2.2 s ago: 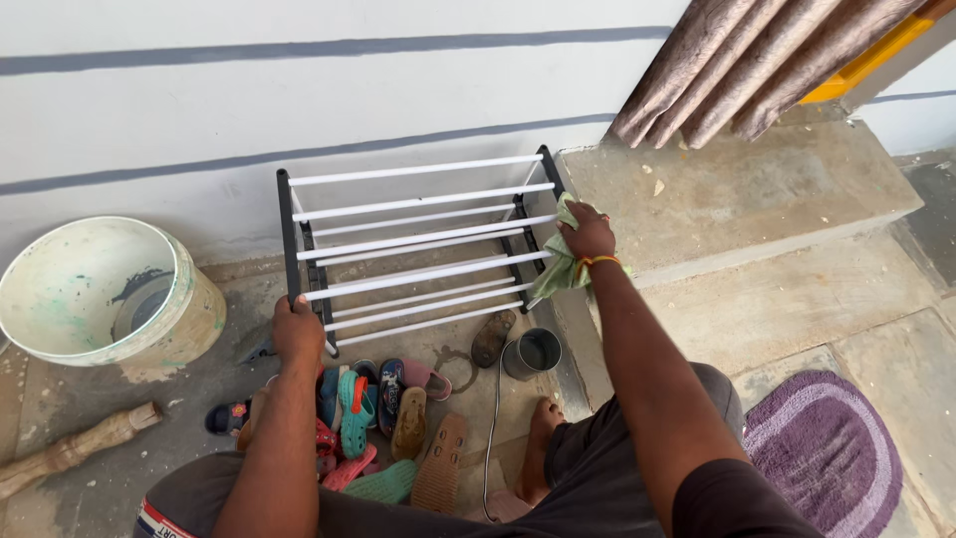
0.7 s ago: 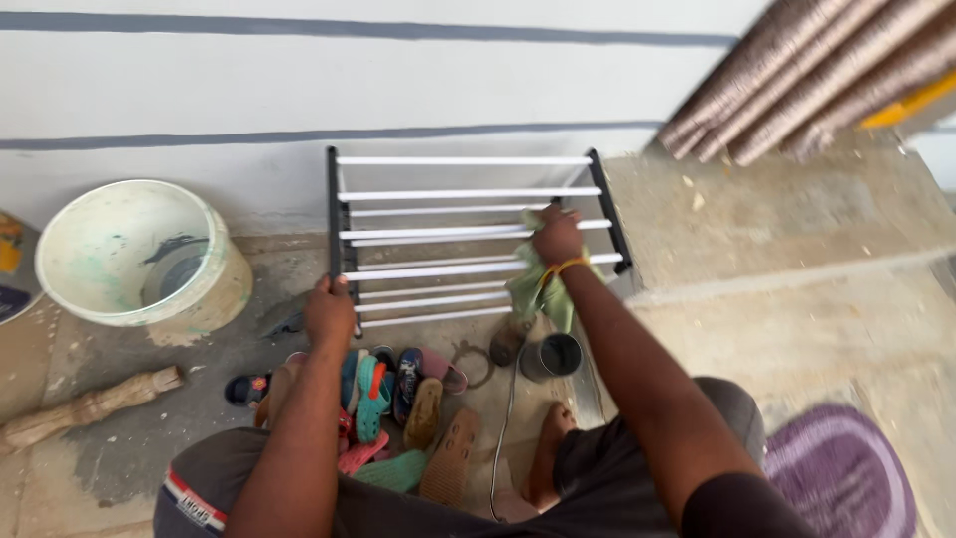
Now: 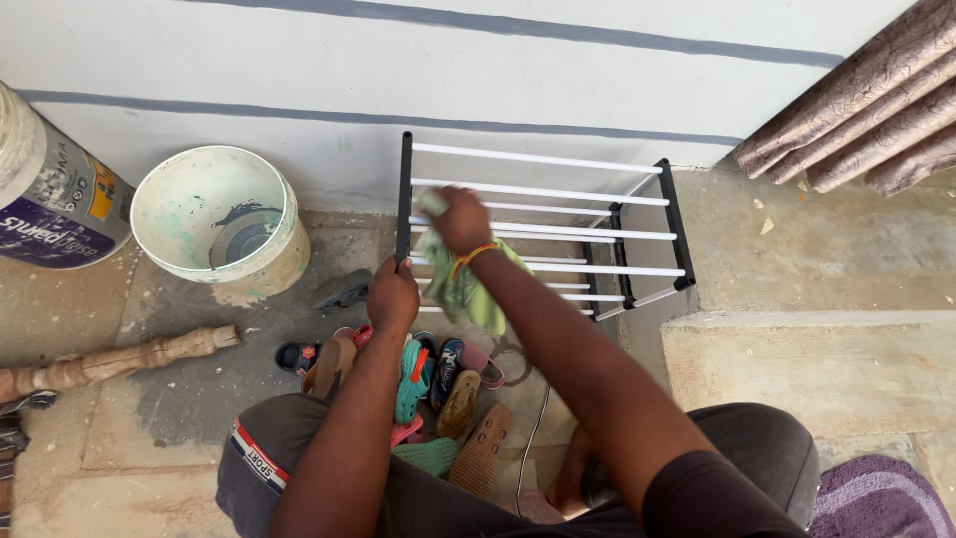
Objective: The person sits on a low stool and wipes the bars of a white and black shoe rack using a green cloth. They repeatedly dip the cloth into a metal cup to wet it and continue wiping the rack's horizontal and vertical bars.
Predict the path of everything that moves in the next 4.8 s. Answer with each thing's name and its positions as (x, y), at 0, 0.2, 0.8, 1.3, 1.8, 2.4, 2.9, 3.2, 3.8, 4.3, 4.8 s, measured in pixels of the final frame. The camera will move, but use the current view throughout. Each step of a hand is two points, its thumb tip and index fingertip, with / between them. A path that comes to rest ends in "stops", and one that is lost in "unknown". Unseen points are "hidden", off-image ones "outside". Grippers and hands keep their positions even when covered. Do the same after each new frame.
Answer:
green cloth: (460, 278) (457, 264) (479, 261) (624, 269) (627, 258) (560, 212) (493, 218) (548, 247) (614, 251) (562, 294) (418, 308)
left hand: (407, 261)/(404, 265) (407, 263)/(402, 269) (402, 261)/(396, 269) (396, 263)/(389, 270) (401, 274)/(384, 236) stops
right hand: (422, 207)/(433, 190) (435, 176)/(448, 165) (484, 195)/(482, 175) (665, 203)/(675, 203) (650, 171)/(659, 159) (486, 157)/(478, 150) (441, 153)/(434, 145) (556, 169)/(548, 157) (641, 201)/(642, 183) (571, 292)/(553, 266) (433, 286)/(418, 260)

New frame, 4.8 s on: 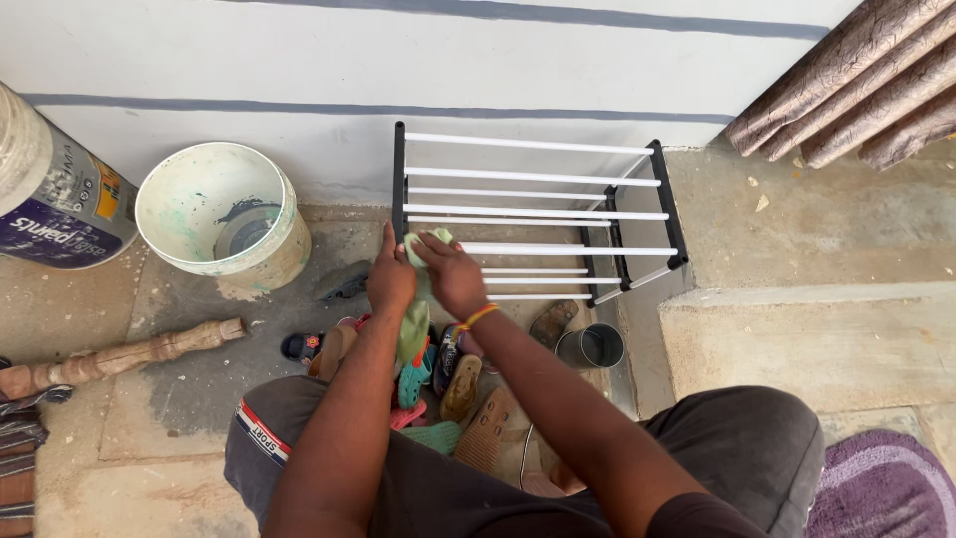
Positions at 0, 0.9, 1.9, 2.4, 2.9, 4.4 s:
green cloth: (418, 291) (418, 332) (617, 290) (603, 296) (547, 290) (567, 307)
left hand: (402, 246)/(385, 219) (412, 246)/(401, 229) (396, 253)/(385, 238) stops
right hand: (431, 269)/(415, 244) (408, 280)/(411, 265) (657, 279)/(649, 271) (646, 267)/(653, 272) (568, 255)/(577, 244) (588, 273)/(594, 257)

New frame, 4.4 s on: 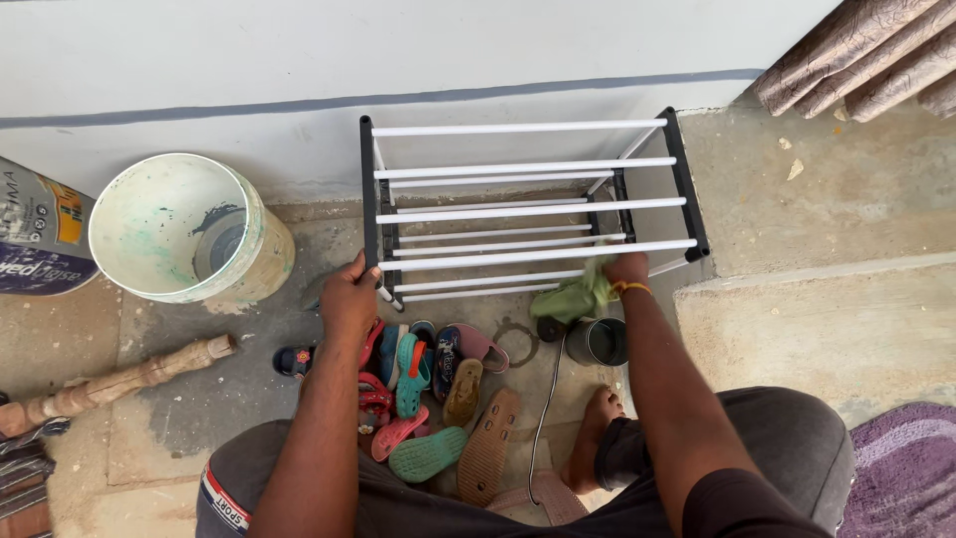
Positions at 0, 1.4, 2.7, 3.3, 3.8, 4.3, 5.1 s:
green cloth: (577, 294) (583, 275) (485, 263) (577, 222) (500, 223) (367, 182) (587, 194)
right hand: (599, 256)/(606, 237) (592, 245)/(590, 224) (524, 221)/(507, 200) (598, 179)/(616, 159) (437, 211)/(431, 184) (369, 163)/(380, 134) (621, 177)/(636, 165)

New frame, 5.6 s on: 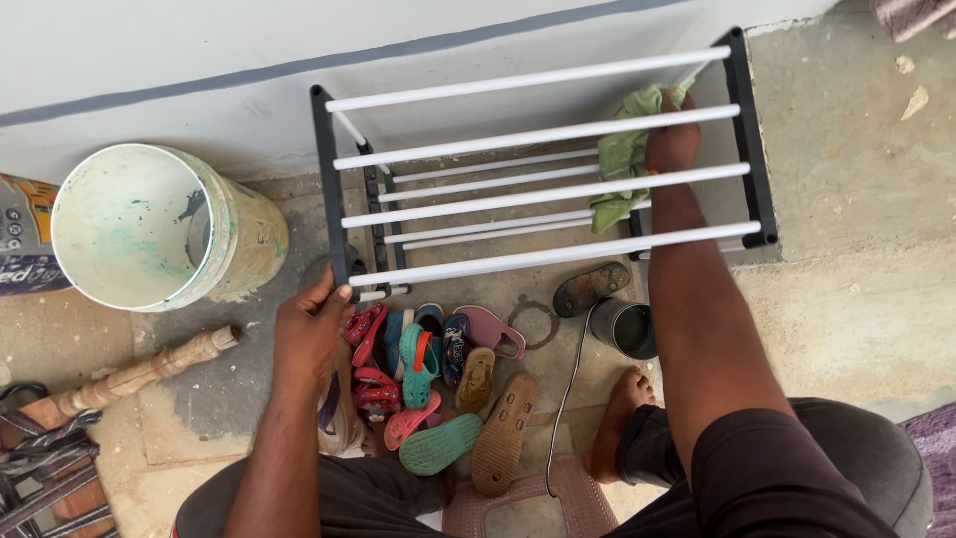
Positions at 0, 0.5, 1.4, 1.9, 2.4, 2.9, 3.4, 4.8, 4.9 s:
green cloth: (626, 152) (614, 185) (413, 360) (325, 282) (358, 189) (339, 315) (467, 405) (459, 286) (426, 289)
left hand: (346, 290)/(339, 265) (350, 286)/(339, 262) (420, 329)/(391, 317) (294, 258)/(280, 250) (329, 171)/(348, 173) (328, 265)/(341, 285) (456, 373)/(472, 382) (387, 293)/(350, 223) (387, 293)/(351, 226)
right hand: (659, 104)/(664, 86) (631, 187)/(647, 179) (421, 330)/(410, 305) (594, 456)/(575, 407) (604, 400)/(585, 350) (623, 407)/(604, 353) (496, 478)/(496, 392) (446, 283)/(459, 281) (417, 291)/(427, 288)

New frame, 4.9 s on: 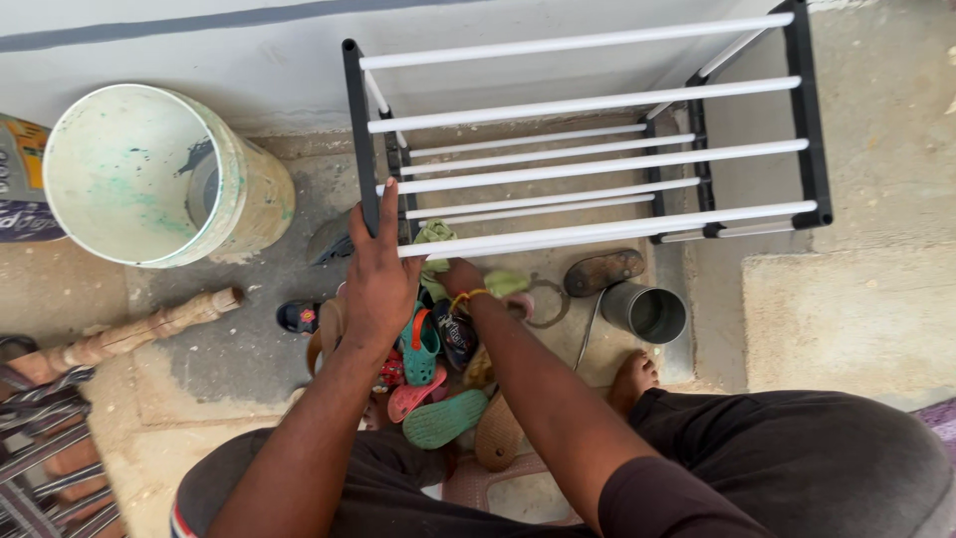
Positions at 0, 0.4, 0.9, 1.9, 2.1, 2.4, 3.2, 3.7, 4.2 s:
green cloth: (442, 257) (529, 224) (510, 213) (499, 164) (460, 215) (667, 176) (516, 371) (616, 414) (607, 399)
left hand: (420, 258)/(390, 186) (444, 256)/(397, 182) (436, 249)/(395, 171) (436, 248)/(393, 170) (431, 248)/(392, 170) (433, 253)/(392, 173) (428, 232)/(393, 165) (439, 249)/(348, 202) (582, 362)/(557, 324)
right hand: (433, 259)/(443, 256) (546, 224)/(551, 223) (504, 232)/(509, 210) (500, 211)/(490, 194) (495, 200)/(491, 190) (619, 203)/(629, 188) (523, 361)/(512, 339) (633, 412)/(615, 366) (670, 448)/(634, 363)

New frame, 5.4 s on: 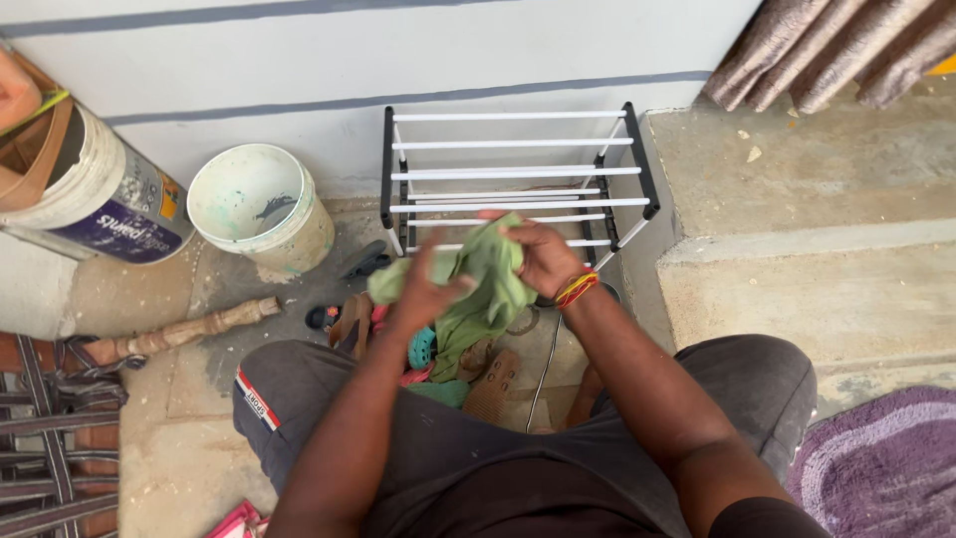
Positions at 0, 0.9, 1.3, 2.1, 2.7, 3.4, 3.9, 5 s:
green cloth: (475, 291) (489, 308) (523, 311) (517, 332) (526, 343) (497, 355) (502, 345) (511, 338)
left hand: (470, 286)/(440, 235) (519, 328)/(506, 305) (502, 358)/(494, 346) (544, 338)/(547, 307) (522, 359)/(521, 345) (538, 344)/(531, 335) (542, 337)/(537, 327) (543, 338)/(540, 328)
right hand: (506, 230)/(485, 216) (509, 284)/(503, 289) (577, 261)/(565, 260) (567, 290)/(590, 289) (576, 303)/(582, 294) (565, 328)/(565, 329) (564, 307)/(576, 306) (577, 298)/(578, 292)

